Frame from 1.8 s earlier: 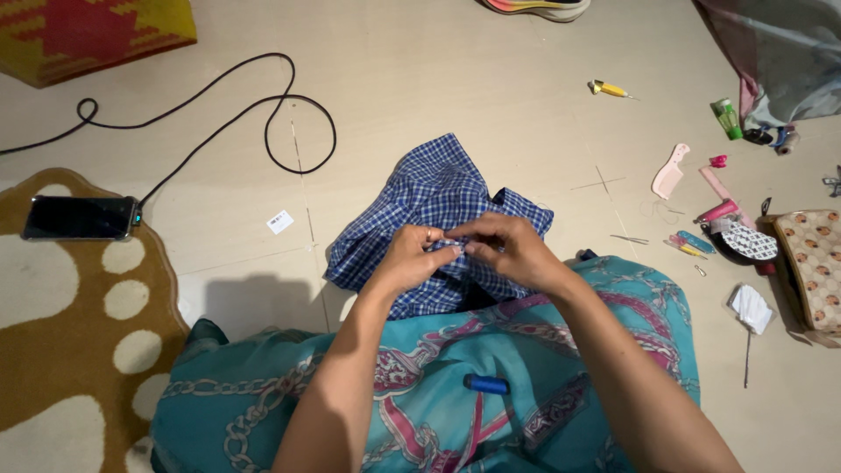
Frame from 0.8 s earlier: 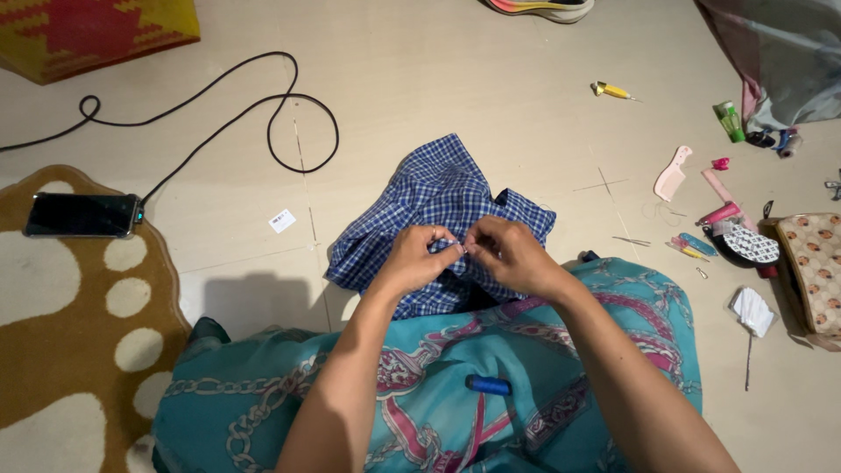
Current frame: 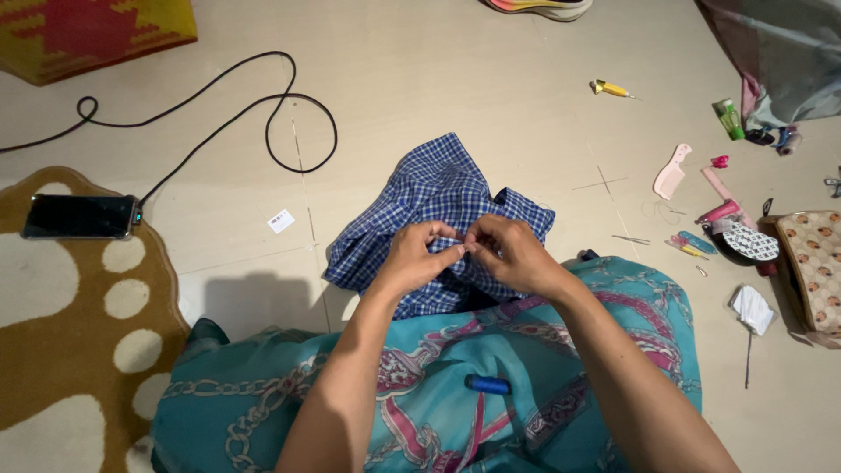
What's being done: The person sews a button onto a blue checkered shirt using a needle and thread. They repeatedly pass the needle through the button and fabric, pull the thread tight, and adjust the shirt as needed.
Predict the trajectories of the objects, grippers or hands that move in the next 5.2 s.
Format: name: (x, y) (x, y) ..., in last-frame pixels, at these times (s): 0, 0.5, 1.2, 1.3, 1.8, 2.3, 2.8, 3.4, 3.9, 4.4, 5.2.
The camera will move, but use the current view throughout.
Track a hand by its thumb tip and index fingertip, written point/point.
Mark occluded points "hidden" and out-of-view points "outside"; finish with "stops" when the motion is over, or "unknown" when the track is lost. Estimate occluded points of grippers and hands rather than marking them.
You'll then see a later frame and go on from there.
right hand: (470, 248)/(472, 245) (471, 244)/(472, 241) (475, 252)/(470, 249) (476, 257)/(473, 249) (476, 258)/(471, 250) (480, 263)/(469, 250) (480, 264)/(467, 249) (481, 265)/(466, 249) (479, 264)/(466, 251) (479, 259)/(465, 247) (470, 254)/(463, 250)

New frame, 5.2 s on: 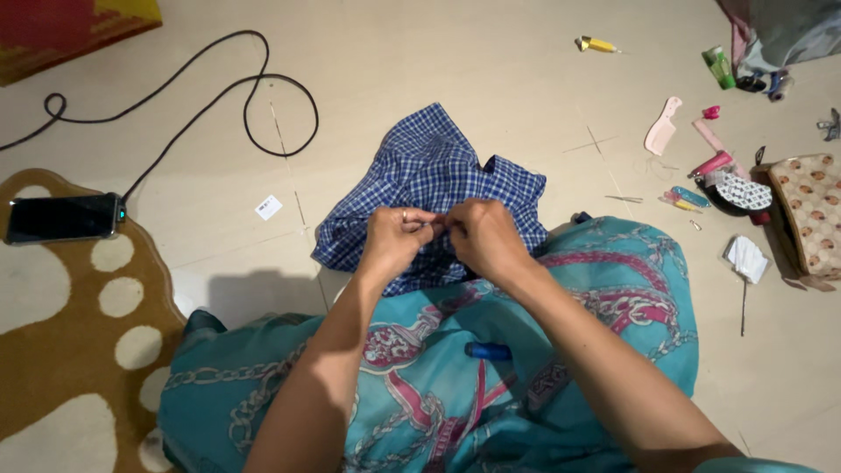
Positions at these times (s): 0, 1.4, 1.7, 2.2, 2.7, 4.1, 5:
sewing needle with thread: hidden hidden (440, 218) (443, 209) (446, 200) hidden hidden
left hand: (435, 227)/(438, 217) (438, 222)/(436, 216) (429, 212)/(428, 205) (428, 207)/(432, 201) (425, 204)/(429, 197) (395, 185)/(390, 176) (388, 180)/(383, 170)
right hand: (457, 227)/(449, 223) (448, 214)/(448, 221) (449, 218)/(446, 221) (477, 171)/(469, 180) (460, 201)/(453, 205) (572, 118)/(558, 134) (500, 253)/(494, 249)

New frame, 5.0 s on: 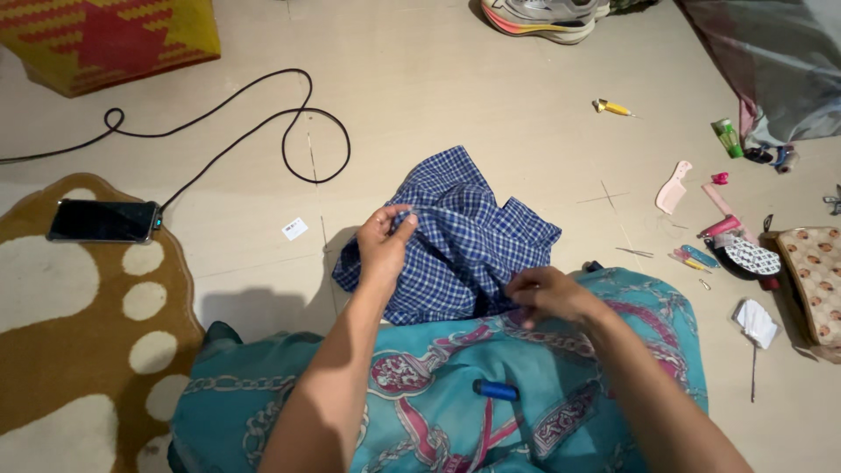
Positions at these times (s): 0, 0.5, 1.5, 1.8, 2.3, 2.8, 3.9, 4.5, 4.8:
blue checkered shirt: (445, 239) (449, 234) (450, 219) (450, 218) (447, 222) (446, 220) (447, 221) (447, 225) (447, 228)
sewing needle with thread: hidden hidden (451, 231) (450, 232) (461, 234) (461, 239) hidden (466, 249) (499, 202)
left hand: (414, 219)/(409, 210) (441, 235)/(439, 223) (448, 239)/(448, 229) (450, 242)/(447, 228) (453, 245)/(451, 236) (455, 247)/(454, 238) (454, 249)/(454, 238) (454, 256)/(453, 249) (456, 262)/(455, 254)
right hand: (514, 296)/(508, 292) (466, 247)/(465, 233) (465, 235)/(460, 228) (466, 236)/(459, 231) (475, 219)/(467, 221) (468, 239)/(464, 245) (461, 232)/(456, 237) (491, 207)/(487, 213) (489, 201)/(487, 209)

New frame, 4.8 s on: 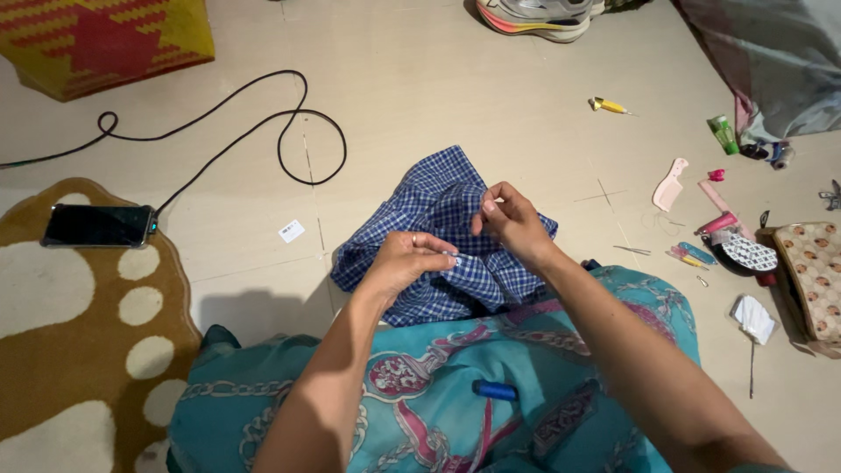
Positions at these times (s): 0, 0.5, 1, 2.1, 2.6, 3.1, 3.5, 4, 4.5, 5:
sewing needle with thread: (497, 201) (516, 204) (458, 250) hidden hidden hidden hidden hidden hidden hidden
left hand: (454, 262)/(453, 254) (449, 258)/(449, 250) (450, 259)/(450, 250) (448, 251)/(449, 248) (448, 251)/(450, 246) (450, 255)/(453, 248) (452, 257)/(455, 250) (453, 257)/(456, 250) (451, 260)/(454, 253) (443, 246)/(448, 239)
right hand: (486, 200)/(485, 208) (518, 209)/(516, 199) (464, 248)/(461, 257) (535, 202)/(538, 207) (471, 224)/(460, 225) (468, 236)/(469, 242) (483, 219)/(487, 228) (506, 207)/(504, 212) (514, 184)/(517, 179) (455, 261)/(460, 246)

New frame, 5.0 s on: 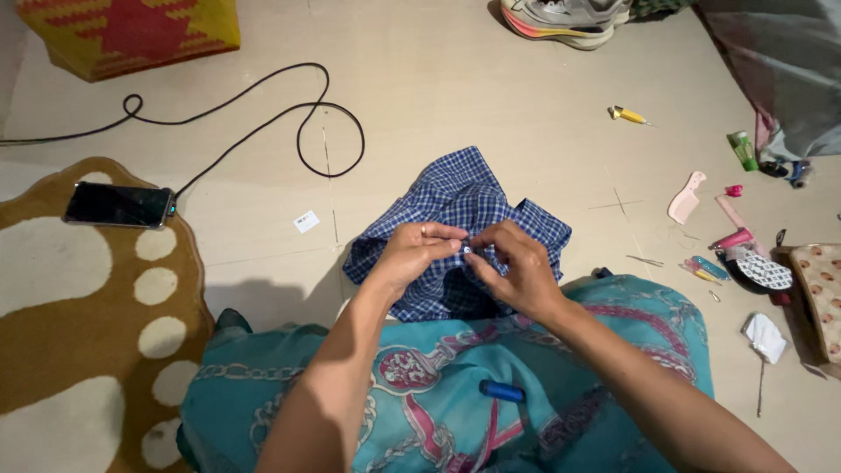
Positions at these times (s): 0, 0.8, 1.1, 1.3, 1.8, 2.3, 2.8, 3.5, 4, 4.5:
left hand: (457, 243)/(462, 236) (460, 253)/(461, 238) (461, 255)/(464, 239) (465, 264)/(467, 250) (459, 253)/(464, 245) (459, 253)/(464, 248) (462, 253)/(472, 249) (465, 258)/(465, 247) (458, 261)/(459, 245) (466, 257)/(459, 244)
right hand: (469, 258)/(476, 243) (469, 261)/(471, 249) (480, 228)/(469, 227) (476, 252)/(470, 261) (476, 260)/(476, 269) (483, 242)/(479, 256) (478, 246)/(472, 252) (469, 250)/(465, 260) stops

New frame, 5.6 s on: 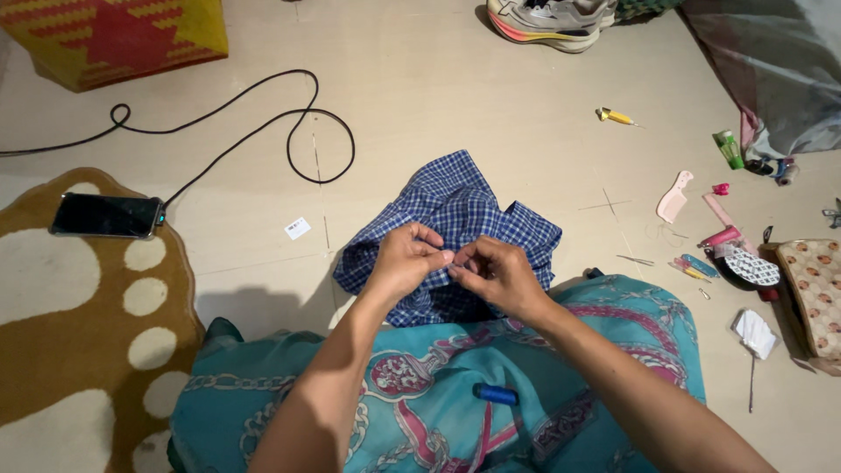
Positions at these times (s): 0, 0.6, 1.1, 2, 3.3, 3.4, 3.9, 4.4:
blue checkered shirt: (451, 226) (452, 233) (469, 235) (454, 225) stops
left hand: (450, 254)/(439, 242) (446, 267)/(446, 243) (466, 246)/(469, 205) (462, 253)/(457, 246) (471, 249)/(471, 245) (468, 250)/(468, 248) (458, 250)/(460, 242) (460, 254)/(461, 244)
right hand: (453, 274)/(460, 265) (458, 277)/(458, 267) (478, 258)/(481, 252) (480, 249)/(480, 251) (492, 240)/(488, 239) (489, 242)/(486, 241) (478, 252)/(481, 242) (473, 256)/(478, 244)

